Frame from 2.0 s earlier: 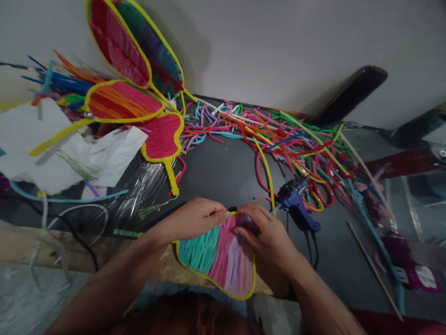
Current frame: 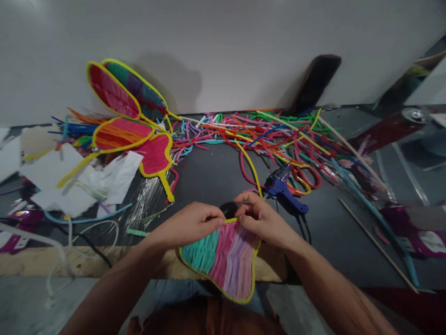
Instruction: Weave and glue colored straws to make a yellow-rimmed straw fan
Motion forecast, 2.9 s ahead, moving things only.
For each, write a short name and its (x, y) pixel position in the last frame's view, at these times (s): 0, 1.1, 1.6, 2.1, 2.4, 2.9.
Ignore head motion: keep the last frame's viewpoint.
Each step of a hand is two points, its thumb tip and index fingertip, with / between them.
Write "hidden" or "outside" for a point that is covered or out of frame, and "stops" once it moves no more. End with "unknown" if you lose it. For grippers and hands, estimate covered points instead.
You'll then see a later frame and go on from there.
blue hot glue gun: (281, 189) (281, 189) (280, 187) (326, 189) (288, 238) (260, 237)
left hand: (222, 221)/(224, 229) (218, 223)/(217, 222) stops
right hand: (238, 220)/(236, 202) (237, 213)/(236, 200) (283, 198)/(287, 185) (311, 199)/(309, 193) (279, 247)/(270, 230) (262, 247)/(249, 228)

